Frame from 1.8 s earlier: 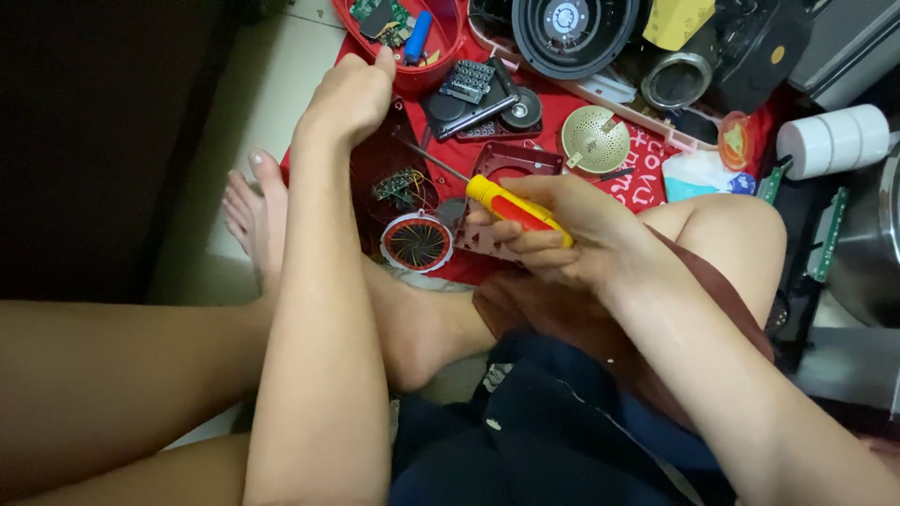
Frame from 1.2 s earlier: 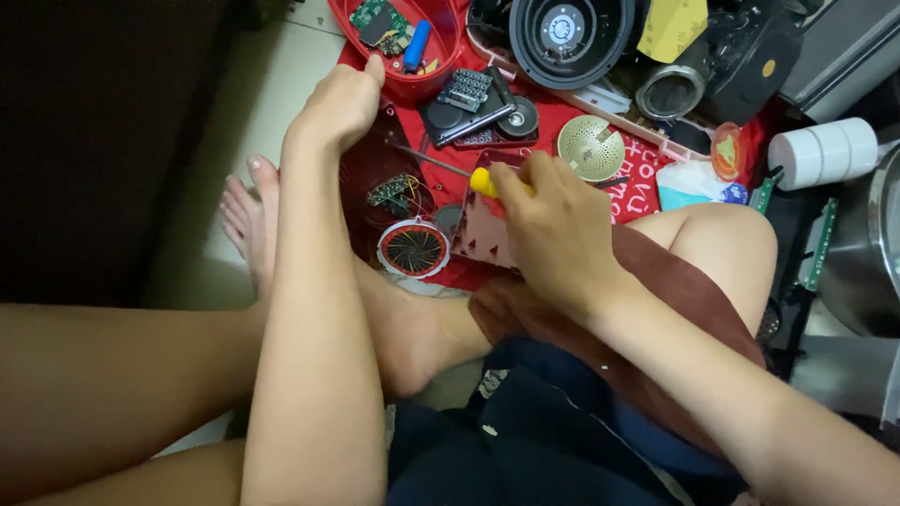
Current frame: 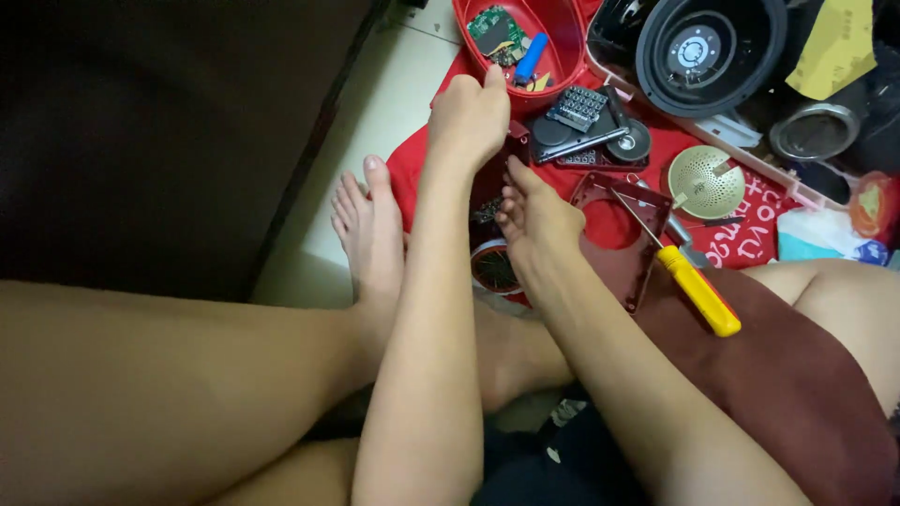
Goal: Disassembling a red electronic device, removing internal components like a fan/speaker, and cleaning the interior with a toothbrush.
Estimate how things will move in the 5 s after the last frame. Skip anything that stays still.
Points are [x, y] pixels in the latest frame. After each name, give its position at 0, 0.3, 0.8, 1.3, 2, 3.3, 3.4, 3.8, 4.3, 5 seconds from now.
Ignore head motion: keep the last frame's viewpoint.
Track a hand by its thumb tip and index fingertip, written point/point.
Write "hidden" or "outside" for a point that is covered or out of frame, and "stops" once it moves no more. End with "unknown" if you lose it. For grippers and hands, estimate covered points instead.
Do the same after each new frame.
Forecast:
dark red casing half with wired speaker: [489, 190] [496, 184] [495, 188] [495, 194] [498, 192] [456, 181] [464, 180] [470, 200] stops
left hand: [491, 69]/[493, 118] [504, 69]/[501, 113] [513, 71]/[504, 121] [525, 67]/[512, 117] [531, 69]/[522, 124] [455, 66]/[447, 112] [452, 89]/[433, 118] [420, 87]/[433, 108] [494, 60]/[473, 120] outside
right hand: [516, 163]/[515, 174] [520, 159]/[520, 169] [517, 166]/[507, 170] [514, 168]/[520, 157] [522, 175]/[517, 161] [684, 217]/[677, 234] [776, 251]/[769, 280] [834, 305]/[836, 303] [822, 300]/[807, 350] outside

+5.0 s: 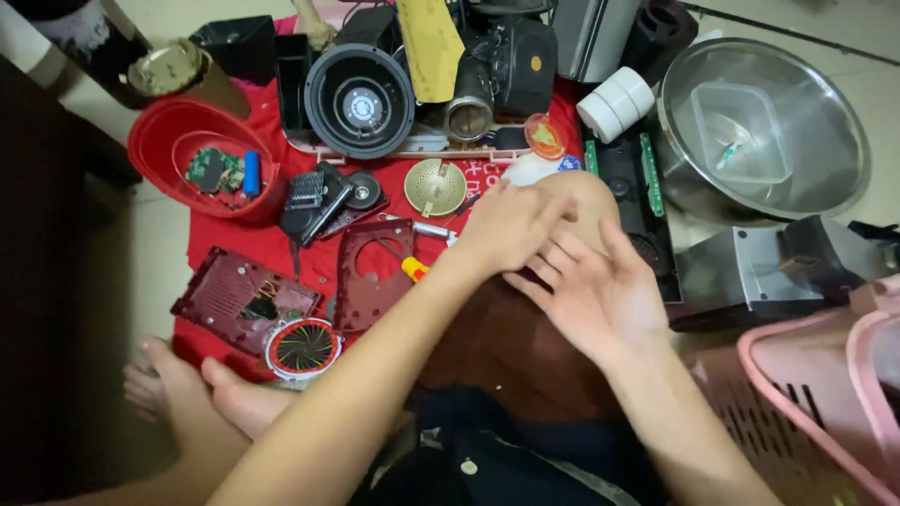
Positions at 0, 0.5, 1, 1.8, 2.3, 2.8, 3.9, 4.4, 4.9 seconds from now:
brown towel: [513, 351] [513, 351] [513, 351] [513, 351] [513, 351] [513, 351] [520, 266] [524, 254] [521, 228]
left hand: [569, 206]/[559, 217] [620, 181]/[587, 177] [596, 173]/[577, 173] [601, 111]/[604, 124] [434, 111]/[474, 88] [345, 167]/[378, 154] [453, 219]/[455, 265] [430, 230]/[416, 218] [433, 208]/[441, 190]
right hand: [610, 210]/[536, 212] [687, 182]/[672, 169] [682, 140]/[689, 139] [732, 71]/[749, 72] [410, 21]/[425, 92] [322, 138]/[318, 120] [483, 224]/[509, 265] [480, 177]/[487, 171] [477, 178]/[475, 190]

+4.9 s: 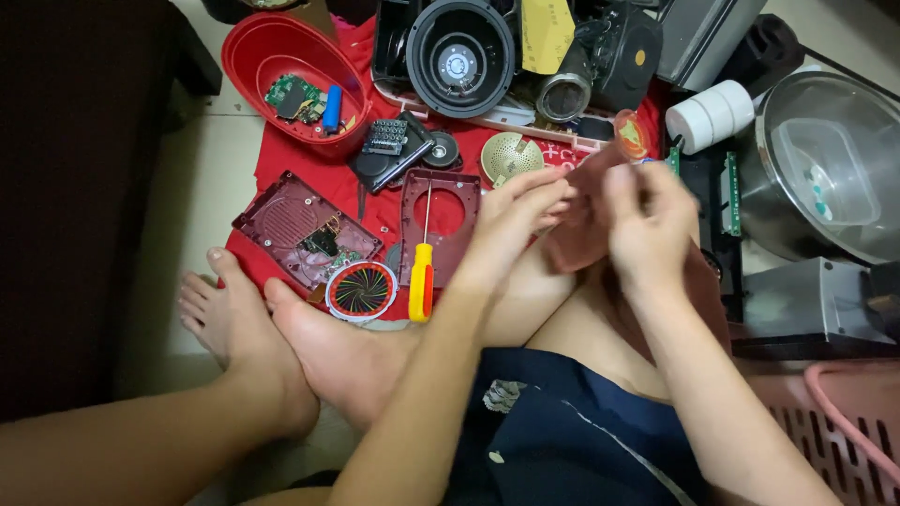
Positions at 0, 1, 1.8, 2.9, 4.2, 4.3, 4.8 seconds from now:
brown towel: [605, 232] [637, 283] [578, 248] [600, 275] [595, 276] [606, 272] [570, 264]
left hand: [564, 186]/[561, 173] [526, 190]/[543, 214] [510, 229]/[518, 231] [493, 203]/[488, 201] [504, 235]/[501, 243] [502, 233]/[501, 242] [536, 217]/[545, 220]
right hand: [616, 165]/[609, 178] [548, 213]/[543, 197] [525, 222]/[531, 256] [483, 225]/[481, 206] [474, 253]/[462, 245] [476, 259]/[474, 257] [558, 279]/[537, 264]

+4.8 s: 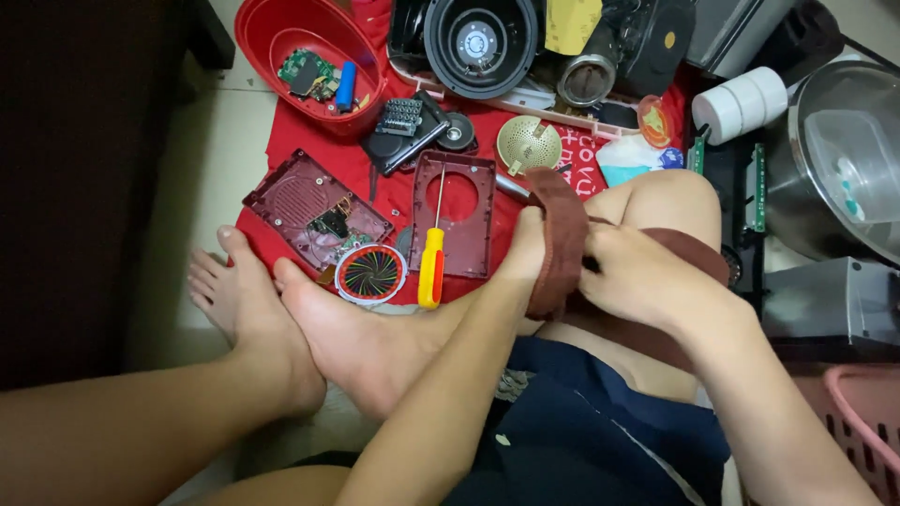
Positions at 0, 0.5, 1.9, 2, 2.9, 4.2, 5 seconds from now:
brown towel: [591, 260] [599, 267] [641, 187] [681, 161] [628, 321] [613, 318] [613, 318]
left hand: [558, 210]/[567, 215] [537, 203]/[550, 198] [551, 143]/[571, 150] [553, 150]/[573, 160] [625, 350]/[634, 234] [733, 211]/[719, 196] [725, 220]/[708, 213]
right hand: [582, 272]/[561, 257] [604, 176]/[608, 110] [818, 298]/[811, 272] outside [653, 293]/[682, 236] [880, 196]/[884, 201] outside

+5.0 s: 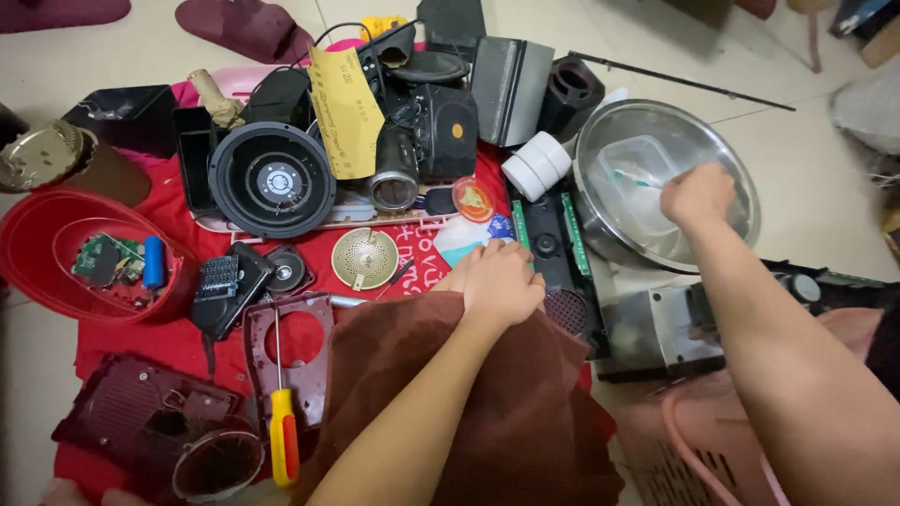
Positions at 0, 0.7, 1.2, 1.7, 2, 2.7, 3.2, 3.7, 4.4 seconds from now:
yellow and red screwdriver: [281, 405] [281, 405] [262, 389] [322, 347] [331, 344] [355, 337] [376, 331] stops
dark red casing half with round hole: [288, 365] [288, 365] [288, 365] [288, 365] [288, 365] [288, 365] [286, 349] stops
white and teal toothbrush: [650, 183] [473, 197] [300, 319] [372, 262] [481, 232] [292, 319] [279, 342] [246, 438] [233, 404]
left hand: [537, 276]/[525, 270] [315, 353]/[307, 338] [291, 393]/[270, 387] [325, 296]/[337, 314] [470, 244]/[454, 240] [238, 406]/[241, 409] [251, 401]/[245, 396] [257, 392]/[250, 385] [264, 398]/[254, 386]
right hand: [684, 190]/[679, 191] [527, 216]/[527, 221] [353, 290]/[360, 278] [420, 260]/[427, 266] [520, 251]/[520, 255] [344, 278]/[336, 269] [343, 313]/[338, 306] [322, 415]/[315, 414] [292, 380]/[297, 365]

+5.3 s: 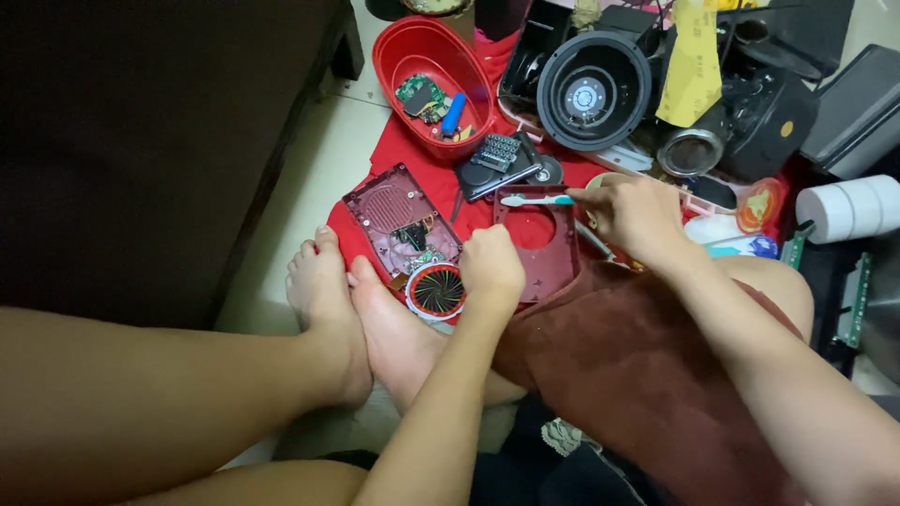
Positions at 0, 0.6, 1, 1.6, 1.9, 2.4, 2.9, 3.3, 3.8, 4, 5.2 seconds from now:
white and teal toothbrush: [560, 200] [608, 224] [591, 274] [587, 270] [593, 281] [553, 272] [545, 287] [543, 289] [555, 317] [553, 309] [619, 294]
left hand: [491, 255]/[498, 252] [491, 251]/[494, 251] [493, 251]/[493, 246] [497, 255]/[495, 248] [495, 256]/[496, 248] [493, 256]/[490, 244] [503, 276]/[503, 250] [501, 262]/[497, 245] [496, 259]/[495, 250] [501, 265]/[500, 256] [509, 246]/[502, 245]
right hand: [596, 205]/[576, 200] [650, 242]/[629, 224] [618, 294]/[608, 289] [608, 296]/[606, 303] [616, 304]/[621, 311] [573, 290]/[566, 296] [560, 311]/[549, 308] [555, 313]/[549, 303] [576, 349]/[566, 336] [566, 331]/[562, 326] [626, 317]/[620, 305]

